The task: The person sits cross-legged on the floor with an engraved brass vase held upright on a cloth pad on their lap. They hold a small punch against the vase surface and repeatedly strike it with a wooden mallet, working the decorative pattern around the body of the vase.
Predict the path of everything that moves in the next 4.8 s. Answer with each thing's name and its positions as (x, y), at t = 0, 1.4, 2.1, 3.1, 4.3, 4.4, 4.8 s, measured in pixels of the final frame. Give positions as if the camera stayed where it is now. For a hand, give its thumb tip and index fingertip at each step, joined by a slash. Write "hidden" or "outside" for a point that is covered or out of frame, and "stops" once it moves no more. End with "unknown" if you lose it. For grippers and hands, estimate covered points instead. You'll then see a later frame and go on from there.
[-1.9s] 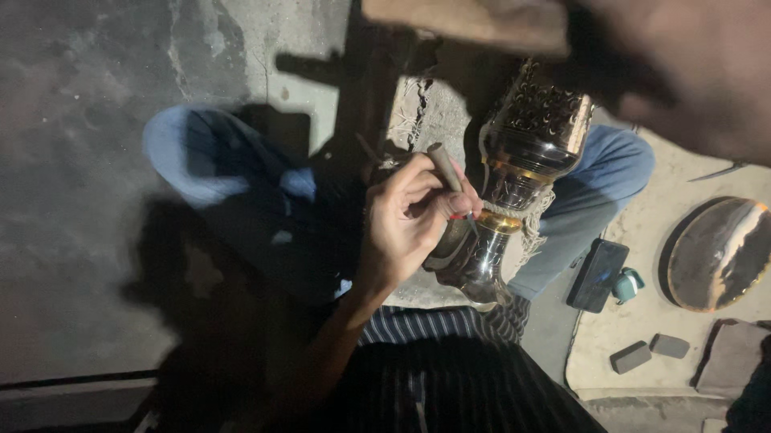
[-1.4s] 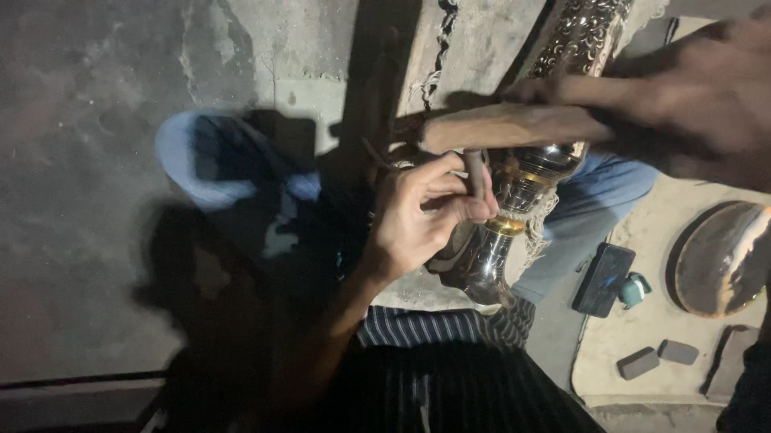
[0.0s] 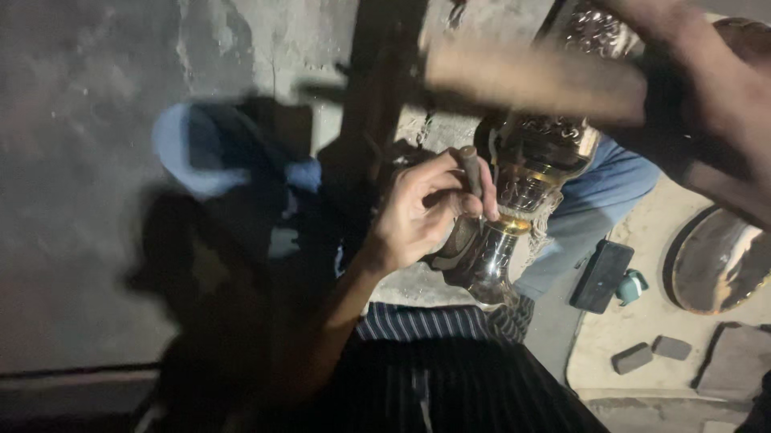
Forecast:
small metal punch: (473, 182) (453, 190) (441, 192) (457, 167) (501, 171) (505, 173) (508, 173)
wooden mallet stick: (554, 84) (481, 99) (445, 108) (568, 62) (621, 161) (647, 141) (715, 96)
left hand: (472, 202)/(486, 194) (465, 197)/(464, 188) (453, 192)/(450, 188) (474, 182)/(459, 171) (504, 200)/(515, 157) (506, 198)/(523, 152) (508, 197)/(529, 160)
right hand: (581, 131)/(532, 50) (555, 103)/(506, 39) (539, 81)/(474, 35) (590, 124)/(607, 16) (569, 183)/(601, 165) (581, 178)/(618, 156) (602, 159)/(661, 99)

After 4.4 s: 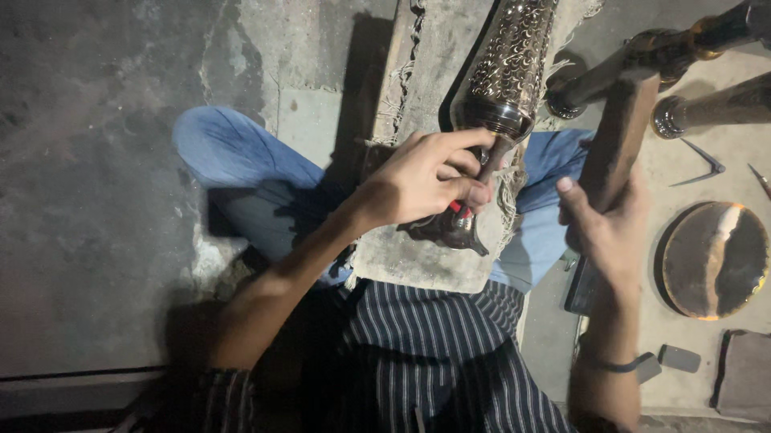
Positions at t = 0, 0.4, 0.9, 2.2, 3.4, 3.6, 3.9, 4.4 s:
wooden mallet stick: (614, 147) (658, 96) (580, 140) (581, 113) (571, 92) (583, 114) (589, 125) (651, 111)
left hand: (486, 196)/(500, 156) (488, 195)/(506, 163) (484, 201)/(505, 163) (469, 186)/(481, 164) (482, 195)/(496, 158) (482, 194)/(498, 166) (479, 195)/(500, 165) (479, 197)/(499, 159)
right hand: (560, 184)/(592, 164) (572, 159)/(614, 103) (559, 186)/(590, 128) (548, 159)/(595, 113) (537, 159)/(574, 103) (539, 168)/(568, 144) (555, 165)/(597, 133) (580, 147)/(636, 102)

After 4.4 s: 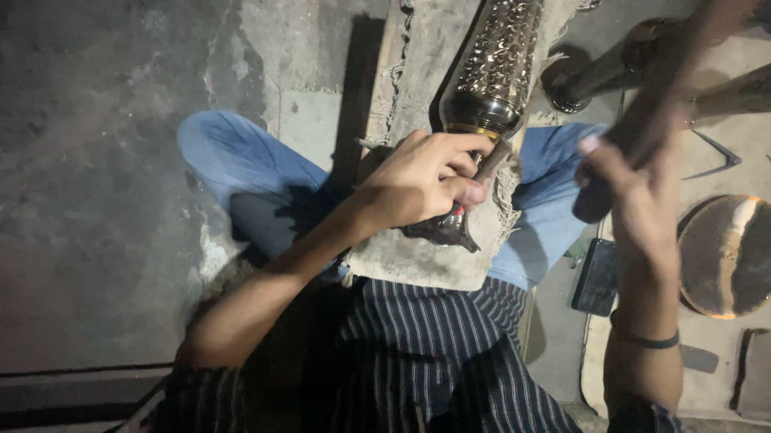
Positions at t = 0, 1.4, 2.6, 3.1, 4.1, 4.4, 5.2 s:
small metal punch: (485, 172) (489, 171) (470, 169) (470, 167) (485, 183) (485, 180) (481, 174)
wooden mallet stick: (657, 102) (574, 176) (532, 128) (626, 79) (546, 173) (530, 176) (550, 167)
left hand: (479, 194)/(499, 156) (481, 204)/(498, 165) (474, 198)/(478, 153) (473, 196)/(480, 145) (479, 208)/(496, 166) (479, 205)/(493, 166) (478, 203)/(493, 151)
right hand: (583, 142)/(641, 94) (532, 210)/(565, 191) (545, 171)/(551, 97) (562, 151)/(597, 85) (517, 208)/(558, 160) (508, 203)/(546, 154) (510, 203)/(550, 158)

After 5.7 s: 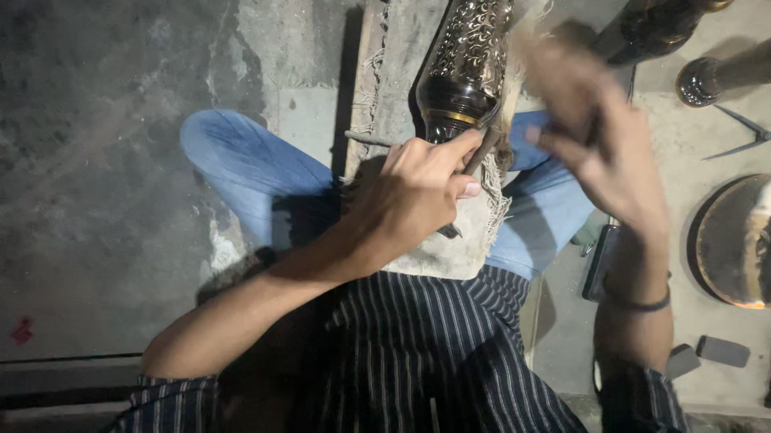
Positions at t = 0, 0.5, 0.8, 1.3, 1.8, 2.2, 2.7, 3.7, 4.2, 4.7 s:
small metal punch: (477, 159) (495, 164) (492, 163) (495, 163) (493, 156) (491, 163) (458, 161) (482, 164) (477, 158) (466, 173)
wooden mallet stick: (561, 94) (555, 99) (546, 116) (559, 150) (530, 166) (531, 174) (608, 152) (563, 96) (561, 72) (538, 139)
left hand: (474, 186)/(482, 140) (480, 186)/(499, 148) (478, 187)/(498, 148) (469, 184)/(482, 162) (472, 182)/(478, 167) (471, 196)/(492, 158) (451, 187)/(468, 155) (476, 188)/(490, 169) (475, 188)/(479, 160) (458, 196)/(469, 184)
right hand: (529, 149)/(541, 72) (529, 160)/(559, 90) (525, 165)/(564, 102) (530, 178)/(550, 124) (518, 196)/(543, 144) (510, 209)/(527, 166) (557, 168)/(584, 147) (588, 152)/(616, 68) (593, 131)/(582, 29) (587, 175)/(572, 107)

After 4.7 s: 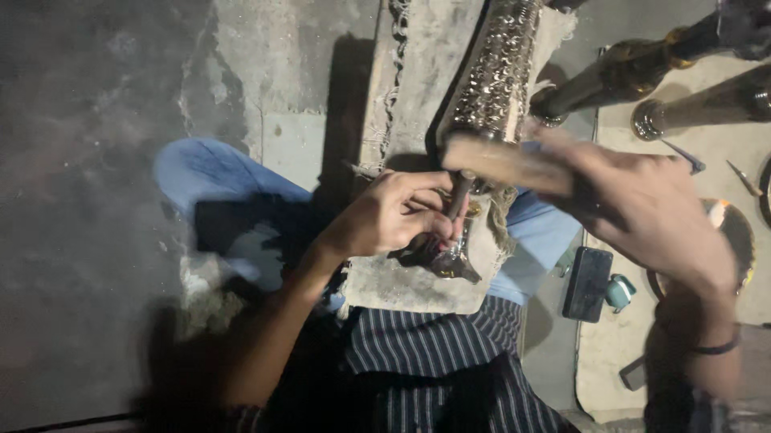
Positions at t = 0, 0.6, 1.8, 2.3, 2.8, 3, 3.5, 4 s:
small metal punch: (458, 202) (418, 74) (540, 116) (553, 132) (553, 169) (551, 182) (543, 203) (558, 152)
wooden mallet stick: (518, 168) (594, 204) (681, 75) (619, 138) (654, 198) (637, 217) (569, 235) (610, 182)
left hand: (450, 225)/(461, 212) (438, 113)/(432, 81) (509, 126)/(557, 83) (508, 133)/(574, 104) (517, 167)/(576, 156) (514, 180)/(583, 170) (513, 193)/(572, 197) (529, 168)/(577, 146)
right hand: (563, 202)/(549, 140) (539, 193)/(559, 181) (595, 136)/(644, 78) (593, 175)/(628, 122) (582, 195)/(662, 182) (565, 205)/(641, 195) (541, 215)/(594, 205) (570, 194)/(596, 181)

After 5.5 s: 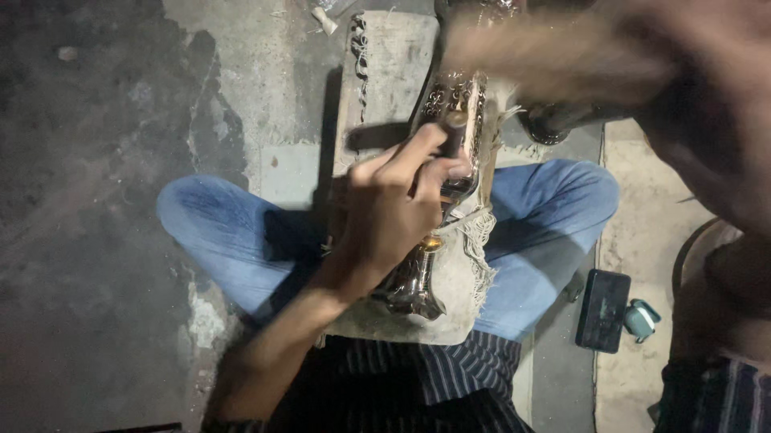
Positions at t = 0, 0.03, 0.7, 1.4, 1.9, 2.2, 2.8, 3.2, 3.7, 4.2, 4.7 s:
small metal punch: (452, 144) (449, 144) (493, 140) (469, 163) (451, 154) (459, 154) (510, 156) (516, 175) (515, 195) (510, 209) (489, 139)
wooden mallet stick: (566, 58) (596, 41) (586, 152) (563, 115) (567, 91) (619, 90) (628, 155) (573, 178) (566, 211) (580, 241) (570, 214)
left hand: (449, 155)/(451, 142) (447, 158)/(449, 149) (467, 165)/(488, 127) (448, 170)/(477, 147) (448, 168)/(453, 150) (441, 168)/(455, 146) (463, 165)/(501, 156) (479, 182)/(527, 163) (485, 190)/(521, 185) (481, 205)/(540, 207) (461, 154)/(487, 136)
right hand: (596, 105)/(586, 38) (589, 99)/(582, 21) (553, 177)/(574, 154) (605, 131)/(602, 53) (599, 142)/(593, 65) (591, 143)/(601, 65) (586, 180)/(608, 115) (563, 189)/(608, 159) (525, 196)/(575, 177) (511, 207)/(562, 187) (526, 220)/(545, 202)

